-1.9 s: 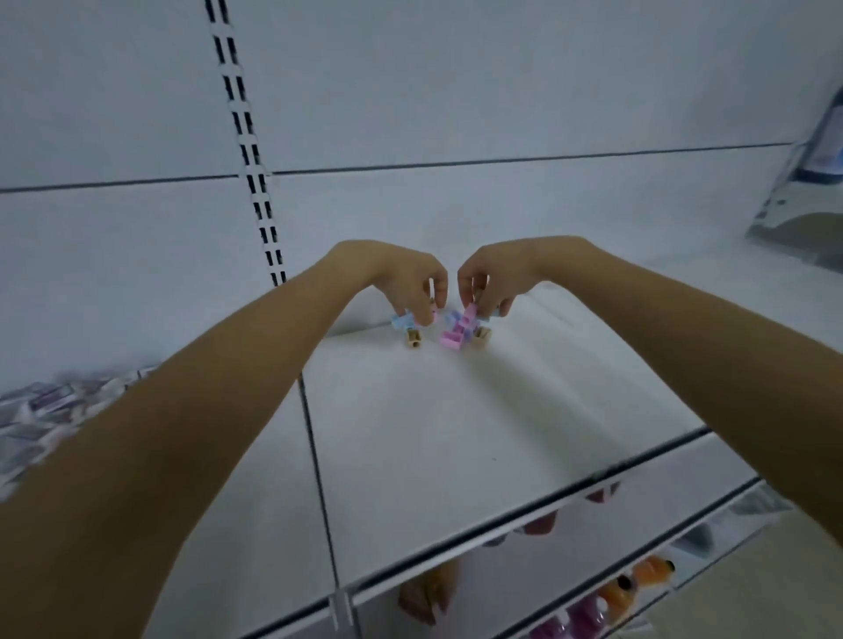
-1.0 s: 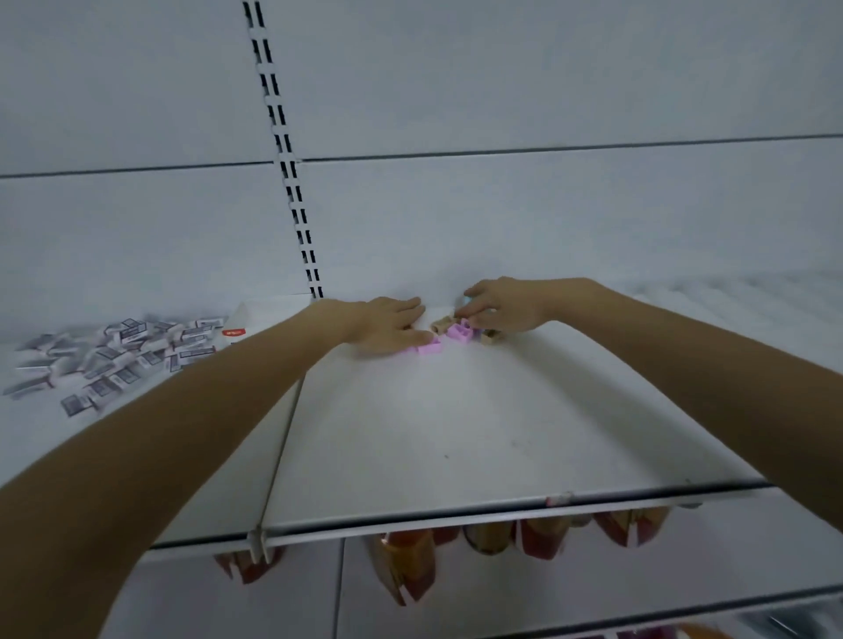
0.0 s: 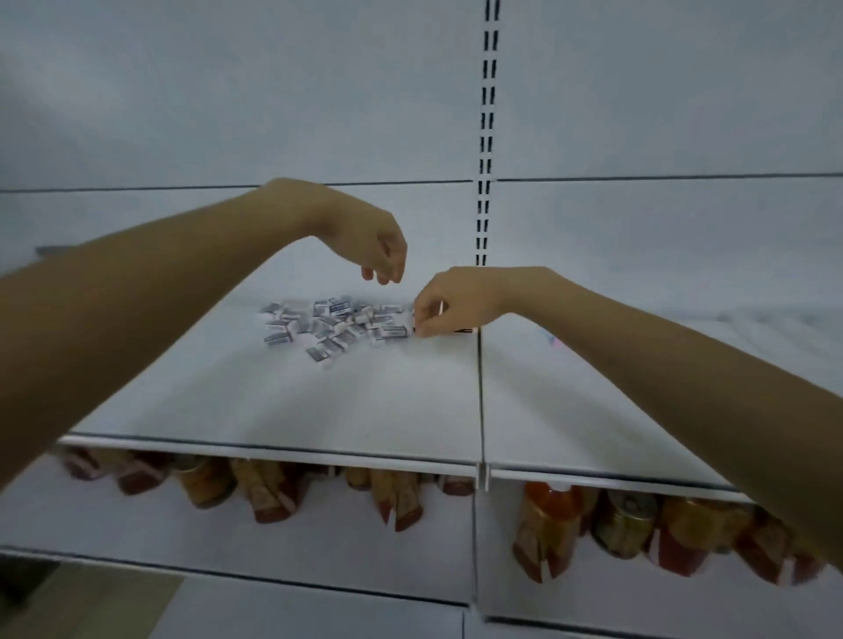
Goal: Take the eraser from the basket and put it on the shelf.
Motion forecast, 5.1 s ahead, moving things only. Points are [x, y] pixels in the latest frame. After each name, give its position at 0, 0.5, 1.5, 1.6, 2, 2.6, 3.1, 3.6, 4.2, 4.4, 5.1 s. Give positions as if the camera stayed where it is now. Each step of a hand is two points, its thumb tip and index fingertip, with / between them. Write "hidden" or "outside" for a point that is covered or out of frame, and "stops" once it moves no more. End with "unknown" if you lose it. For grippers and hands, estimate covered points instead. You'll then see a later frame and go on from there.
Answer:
bunch of light blue erasers with dark stripes: hidden hidden hidden hidden [60, 308] [60, 307] [45, 297] outside stops
bunch of pale blue erasers: hidden hidden hidden hidden hidden hidden hidden hidden [27, 316] [30, 316] [7, 316]
left hand: [392, 272]/[395, 287] [26, 280]/[46, 288] outside outside/[2, 282] [39, 309]/[78, 292] [48, 314]/[74, 300] [34, 299]/[58, 292] outside/[10, 247] outside stops
right hand: [417, 327]/[424, 332] [67, 342]/[88, 346] [3, 283]/[6, 283] [26, 283]/[25, 282] [42, 265]/[41, 267] [36, 265]/[36, 270] [33, 263]/[34, 268] [7, 292]/[12, 287] [21, 319]/[24, 309] [25, 317]/[23, 306] [12, 315]/outside

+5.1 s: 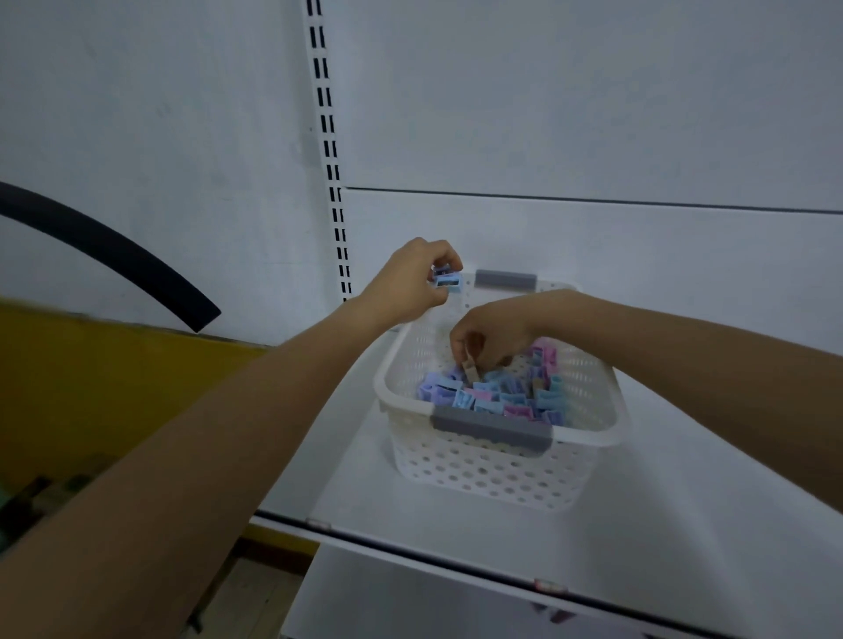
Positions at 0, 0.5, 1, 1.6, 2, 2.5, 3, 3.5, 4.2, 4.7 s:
bunch of light blue erasers with dark stripes: [447, 278] [449, 279] [450, 279] [617, 252] outside outside outside outside hidden hidden
bunch of pale blue erasers: [472, 369] [480, 367] [489, 360] [694, 293] outside outside outside outside hidden hidden
left hand: [446, 287]/[456, 265] [447, 287]/[458, 267] [449, 288]/[460, 267] [608, 268]/[636, 247] outside outside outside outside outside outside
right hand: [473, 368]/[461, 368] [484, 383]/[464, 371] [489, 361]/[481, 357] [694, 286]/[688, 285] outside outside outside outside outside outside

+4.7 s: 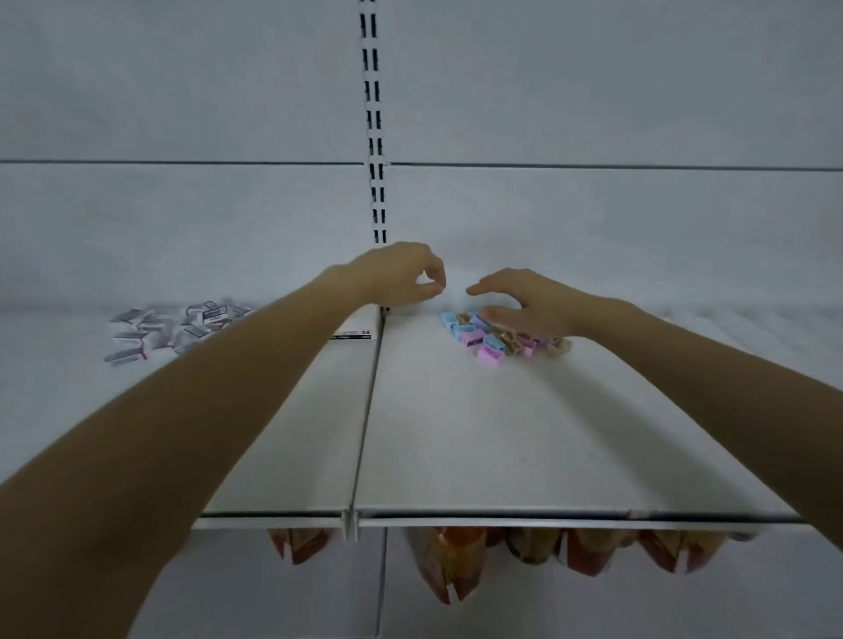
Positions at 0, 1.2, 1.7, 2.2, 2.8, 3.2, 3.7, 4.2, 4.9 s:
left hand: [441, 286]/[443, 286] outside outside outside outside outside outside outside outside
right hand: [481, 312]/[465, 293] outside outside outside outside outside outside outside outside

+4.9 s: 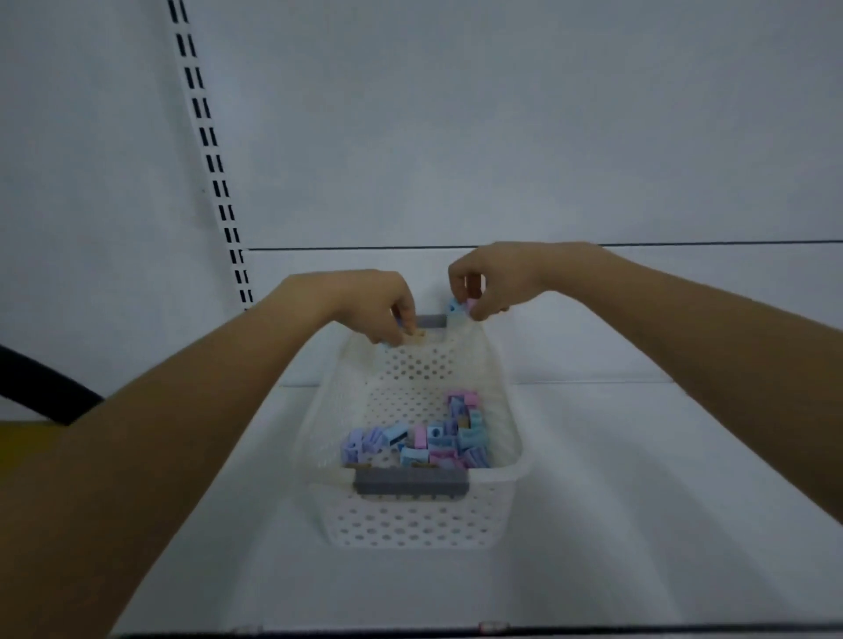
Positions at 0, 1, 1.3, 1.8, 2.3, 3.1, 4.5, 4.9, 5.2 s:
bunch of tan and blue erasers: [404, 336] outside outside outside outside hidden hidden hidden hidden
bunch of blue and pink erasers: [461, 307] outside outside outside outside hidden hidden hidden hidden
left hand: [404, 338]/[415, 333] outside outside outside outside outside outside [673, 488]/[639, 482] [456, 371]/[442, 372]
right hand: [469, 315]/[465, 304] outside outside outside outside outside outside [723, 502]/[687, 496] [514, 393]/[506, 397]

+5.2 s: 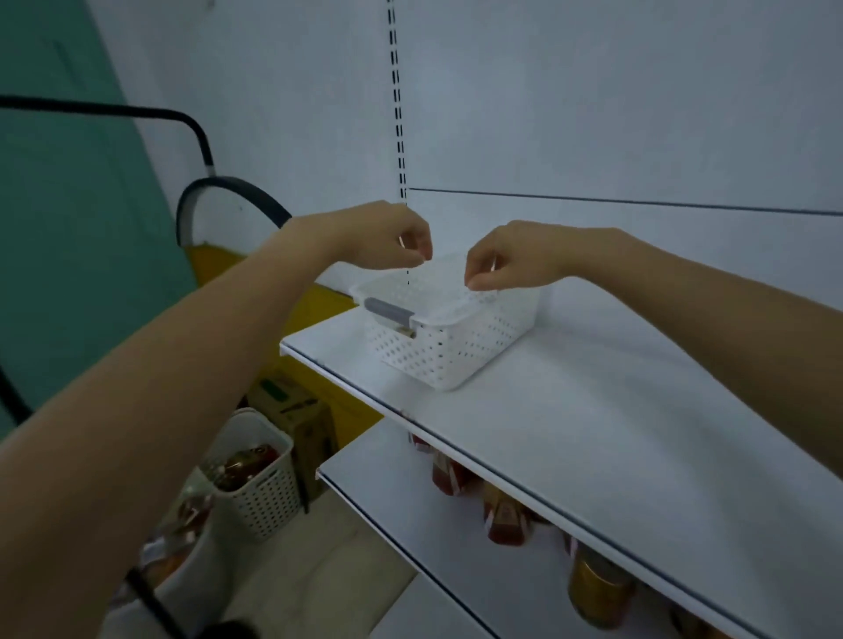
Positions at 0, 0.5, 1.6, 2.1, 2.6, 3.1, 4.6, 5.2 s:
bunch of blue erasers: hidden hidden [468, 326] [471, 313] [473, 273] [482, 272] [566, 237] outside
bunch of pink erasers: hidden hidden [503, 320] [503, 320] [503, 320] [494, 313] [601, 282] hidden
left hand: [427, 255]/[430, 259] [455, 295]/[467, 292] [453, 336]/[459, 323] [460, 326]/[460, 319] [460, 278]/[462, 281] [470, 275]/[476, 279] [544, 251]/[555, 251] outside
right hand: [467, 284]/[469, 289] [479, 293]/[481, 291] [486, 287]/[493, 288] [487, 283]/[491, 285] [491, 318]/[486, 308] [489, 321]/[481, 316] [599, 287]/[588, 279] outside

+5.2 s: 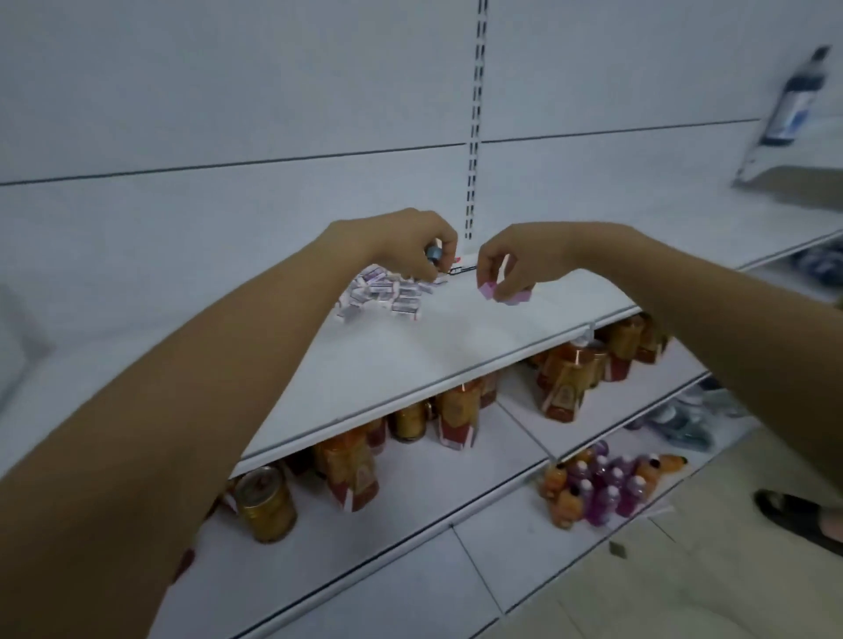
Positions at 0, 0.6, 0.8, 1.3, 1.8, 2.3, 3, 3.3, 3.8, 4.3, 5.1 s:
bunch of blue erasers: [433, 254] [516, 240] [532, 242] [527, 244] hidden hidden hidden hidden hidden hidden hidden
bunch of pink erasers: [504, 292] [610, 257] [599, 248] [589, 246] [596, 252] [602, 245] hidden hidden hidden hidden hidden
left hand: [429, 273]/[445, 272] [521, 240]/[530, 243] [542, 238]/[555, 243] [552, 233]/[553, 238] [549, 253]/[526, 233] [535, 221]/[524, 220] [271, 288]/[263, 294] outside outside outside outside
right hand: [496, 295]/[485, 291] [605, 257]/[600, 254] [595, 245]/[590, 243] [561, 227]/[546, 230] [556, 245]/[534, 241] [552, 221]/[534, 224] [332, 333]/[315, 347] [167, 374]/[156, 392] outside outside outside

